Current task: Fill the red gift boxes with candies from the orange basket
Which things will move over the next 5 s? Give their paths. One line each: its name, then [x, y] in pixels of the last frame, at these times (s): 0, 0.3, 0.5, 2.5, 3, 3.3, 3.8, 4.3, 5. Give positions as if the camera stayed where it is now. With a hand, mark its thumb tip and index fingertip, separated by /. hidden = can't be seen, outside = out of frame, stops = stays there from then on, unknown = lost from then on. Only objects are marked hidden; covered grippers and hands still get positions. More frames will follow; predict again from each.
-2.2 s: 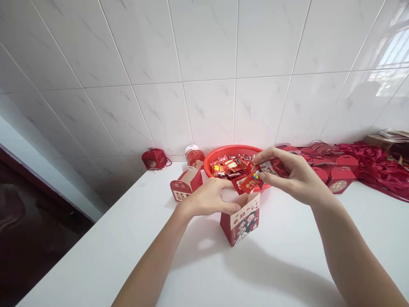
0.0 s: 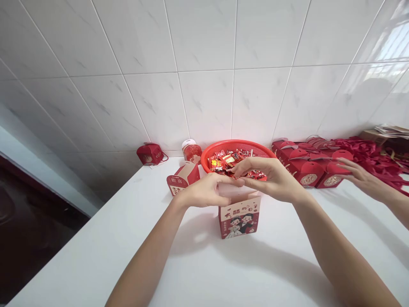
red gift box with cartoon couple: [240, 216] [239, 216] [238, 209] [329, 170] stops
red gift box with arched flaps: [183, 179] [183, 179] [183, 179] [184, 181] [197, 194] [215, 206] [233, 212] stops
left hand: [230, 202]/[247, 185] [237, 204]/[250, 186] [228, 193]/[241, 174] [185, 172]/[188, 171] [188, 190]/[198, 182] unknown
right hand: [239, 181]/[236, 179] [246, 185]/[240, 173] [248, 179]/[243, 176] [288, 148]/[289, 144] [216, 179]/[211, 174] [223, 195]/[217, 189] [240, 183]/[238, 180] [241, 185]/[233, 179] [239, 186]/[233, 177]

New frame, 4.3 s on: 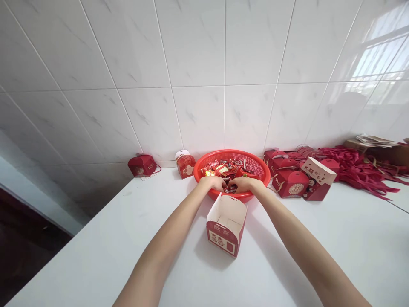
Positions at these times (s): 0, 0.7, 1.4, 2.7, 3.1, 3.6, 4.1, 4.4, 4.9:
left hand: [222, 195]/[226, 193] [222, 195]/[221, 195] [225, 197]/[228, 195] [230, 173]/[230, 173] [227, 170]/[229, 168] [232, 197]/[237, 191] [225, 196]/[227, 198] [232, 187]/[229, 188] [235, 175]/[230, 179]
right hand: [235, 195]/[226, 189] [232, 197]/[227, 187] [232, 196]/[229, 193] [236, 158]/[238, 164] [231, 169]/[236, 171] [236, 168]/[242, 169] [235, 168]/[239, 170] [235, 167]/[240, 168] [232, 171]/[238, 167]

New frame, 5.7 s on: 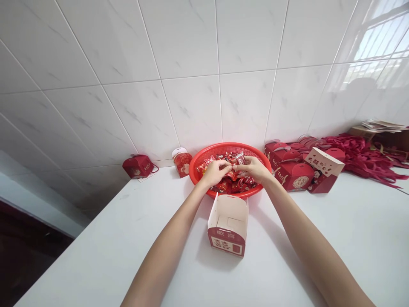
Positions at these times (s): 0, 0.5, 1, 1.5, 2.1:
left hand: [232, 166]/[233, 169] [229, 163]/[231, 164] [209, 159]/[213, 156] [218, 171]/[214, 172] [221, 186]/[221, 184]

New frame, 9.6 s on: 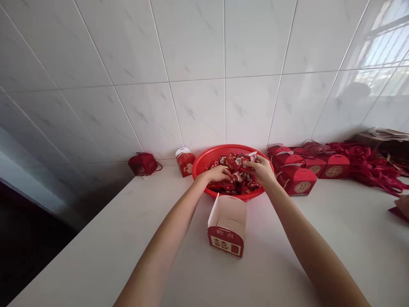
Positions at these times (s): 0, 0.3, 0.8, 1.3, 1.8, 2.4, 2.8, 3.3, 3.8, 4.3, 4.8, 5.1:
handful of red wrapped candies: [247, 159] [248, 159] [247, 160] [247, 160] [247, 160] [248, 160] [243, 160] [242, 159] [237, 180] [232, 217] [222, 241] [222, 241]
left hand: [230, 180]/[232, 182] [227, 173]/[232, 174] [218, 170]/[226, 170] [215, 179]/[217, 175] [219, 186]/[220, 176] [219, 186]/[221, 179] [219, 175]/[223, 173] [224, 171]/[227, 168] [223, 216]/[221, 217] [223, 241]/[232, 210] [214, 245]/[227, 204] [213, 244]/[227, 204]
right hand: [242, 162]/[246, 157] [242, 162]/[246, 157] [242, 162]/[246, 158] [242, 162]/[246, 158] [242, 162]/[246, 158] [242, 162]/[246, 157] [241, 160]/[243, 155] [241, 163]/[239, 151] [235, 187]/[225, 170] [235, 222]/[223, 212] [250, 233]/[228, 209] [242, 219]/[237, 205]

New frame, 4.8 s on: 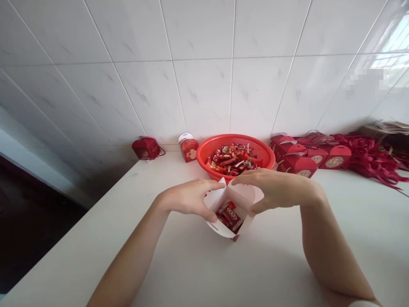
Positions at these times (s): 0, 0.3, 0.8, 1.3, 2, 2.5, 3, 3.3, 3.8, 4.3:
red gift box with arched flaps: [231, 212] [230, 211] [229, 213] [228, 214] [234, 215] [285, 207] [315, 179] [327, 167] [332, 167] [332, 167]
left hand: [218, 220]/[230, 187] [216, 219]/[230, 187] [227, 219]/[231, 207] [228, 209]/[236, 201] [229, 206]/[227, 203] [232, 186]/[233, 175] [228, 191]/[232, 177] stops
right hand: [251, 211]/[231, 190] [244, 199]/[239, 188] [242, 196]/[244, 192] [243, 213]/[240, 205] [221, 220]/[229, 197] [281, 201]/[278, 187] unknown

